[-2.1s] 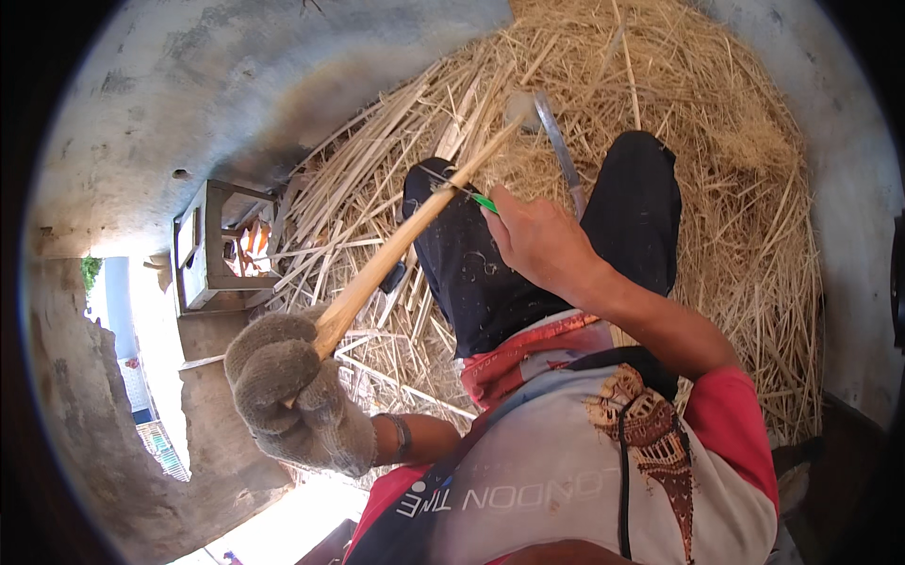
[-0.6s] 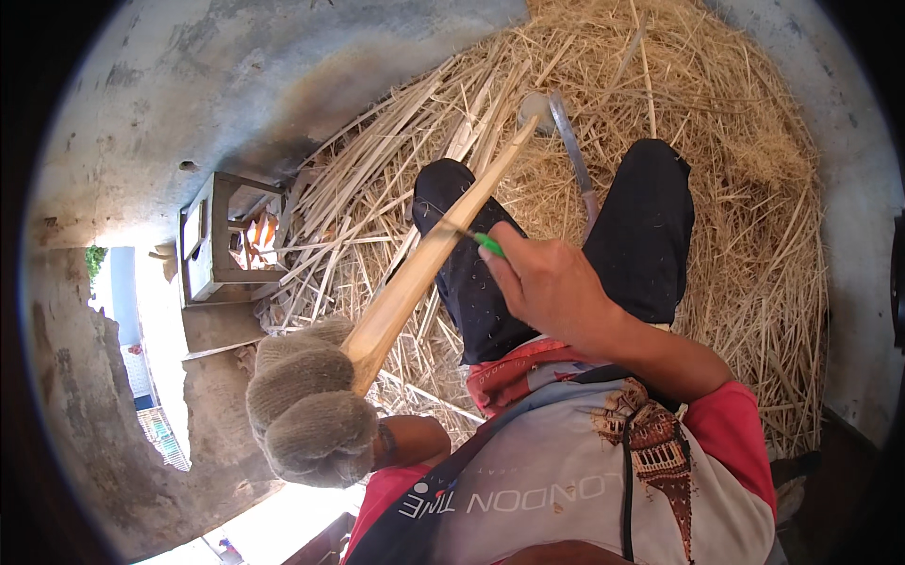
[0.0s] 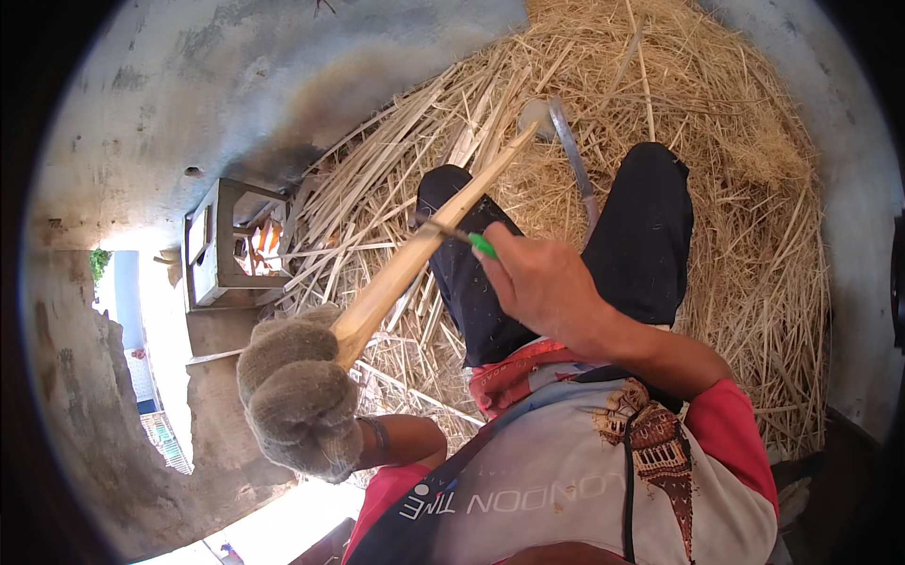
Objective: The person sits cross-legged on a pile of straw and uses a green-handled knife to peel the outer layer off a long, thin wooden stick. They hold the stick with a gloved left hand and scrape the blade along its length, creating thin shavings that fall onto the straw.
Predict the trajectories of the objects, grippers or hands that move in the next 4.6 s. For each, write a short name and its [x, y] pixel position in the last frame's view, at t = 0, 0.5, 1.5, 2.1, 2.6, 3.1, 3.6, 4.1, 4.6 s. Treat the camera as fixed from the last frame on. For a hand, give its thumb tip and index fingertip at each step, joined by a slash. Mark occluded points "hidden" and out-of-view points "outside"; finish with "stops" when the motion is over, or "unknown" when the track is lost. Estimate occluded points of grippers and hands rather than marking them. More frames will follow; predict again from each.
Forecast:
long wooden stick: [417, 251] [409, 237] [416, 233] [433, 217] [437, 212] [456, 204] [425, 210] [433, 208] [441, 212]
green-handled knife: [475, 240] [499, 204] [468, 226] [516, 174] [491, 199] [504, 208] [507, 184] [505, 191] [516, 208]
left hand: [299, 359]/[265, 335] [305, 364]/[270, 334] [332, 353]/[286, 338] [353, 319]/[287, 300] [347, 346]/[298, 319] [395, 350]/[332, 329] [380, 318]/[294, 299] [378, 309]/[297, 295] [415, 322]/[332, 319]
right hand: [488, 250]/[502, 249] [500, 227]/[517, 226] [478, 239]/[496, 238] [522, 193]/[533, 193] [512, 204]/[526, 208] [511, 216]/[525, 217] [510, 196]/[524, 196] [510, 205]/[522, 207] [520, 220]/[536, 223]

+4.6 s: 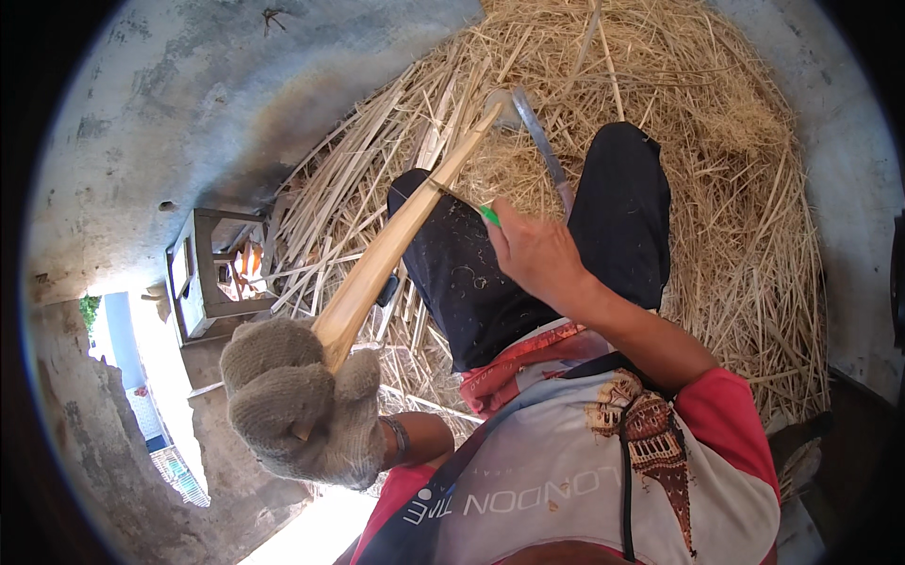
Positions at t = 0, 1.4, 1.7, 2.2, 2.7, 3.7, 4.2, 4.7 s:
long wooden stick: [394, 237] [380, 244] [383, 235] [371, 228] [373, 227] [379, 223] [371, 214] [368, 208]
green-handled knife: [484, 210] [483, 194] [464, 181] [464, 160] [471, 173] [483, 170] [474, 158] [538, 151]
left hand: [383, 351]/[303, 358] [355, 328]/[291, 338] [336, 315]/[296, 342] [297, 303]/[275, 339] [290, 305]/[275, 343] [302, 339]/[212, 364] [278, 302]/[266, 323] [262, 294]/[240, 308]
right hand: [489, 223]/[506, 223] [507, 232]/[508, 211] [485, 207]/[493, 200] [489, 202]/[484, 172] [489, 199]/[501, 192] [491, 203]/[505, 201] [485, 189]/[497, 188] [541, 173]/[549, 173]

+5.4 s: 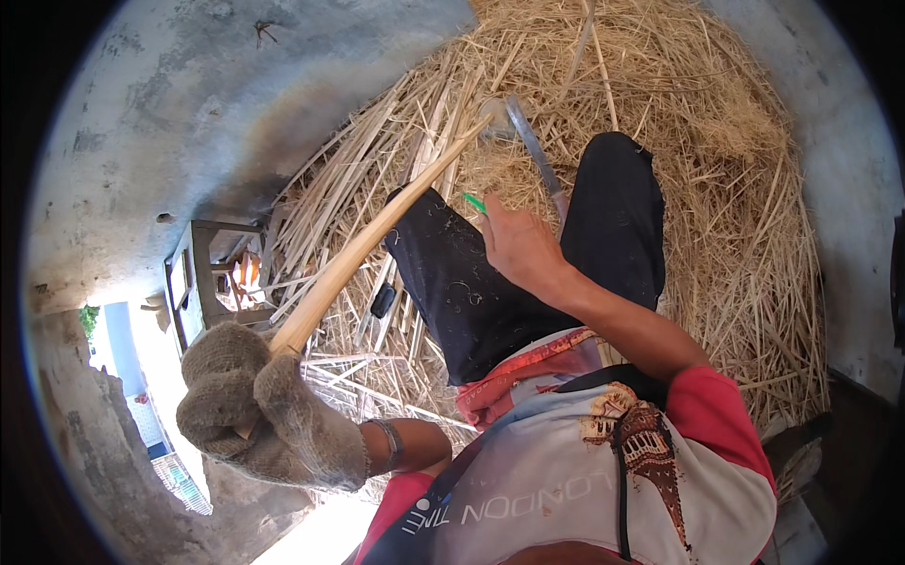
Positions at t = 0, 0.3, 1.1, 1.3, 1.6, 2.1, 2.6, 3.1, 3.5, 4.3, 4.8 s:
long wooden stick: [362, 244] [355, 242] [345, 252] [339, 250] [351, 243] [356, 247] [364, 245] [355, 247] [343, 246] [353, 269] [356, 266]
green-handled knife: [470, 199] [489, 195] [460, 176] [449, 172] [519, 152] [484, 189] [466, 190] [461, 185] [463, 167] [466, 192] [525, 184]
left hand: [260, 344]/[252, 388] [249, 345]/[240, 383] [248, 331]/[236, 372] [239, 332]/[235, 362] [270, 330]/[235, 354] [274, 332]/[228, 361] [275, 347]/[258, 377] [262, 343]/[250, 361] [260, 330]/[234, 346] [246, 333]/[238, 341] [254, 358]/[258, 379]
right hand: [488, 218]/[497, 212] [500, 219]/[512, 216] [473, 189]/[484, 182] [471, 194]/[479, 191] [525, 170]/[537, 171] [484, 213]/[496, 211] [482, 206]/[491, 202] [476, 197]/[487, 192] [495, 181]/[499, 175] [477, 206]/[484, 199] [518, 188]/[527, 187]

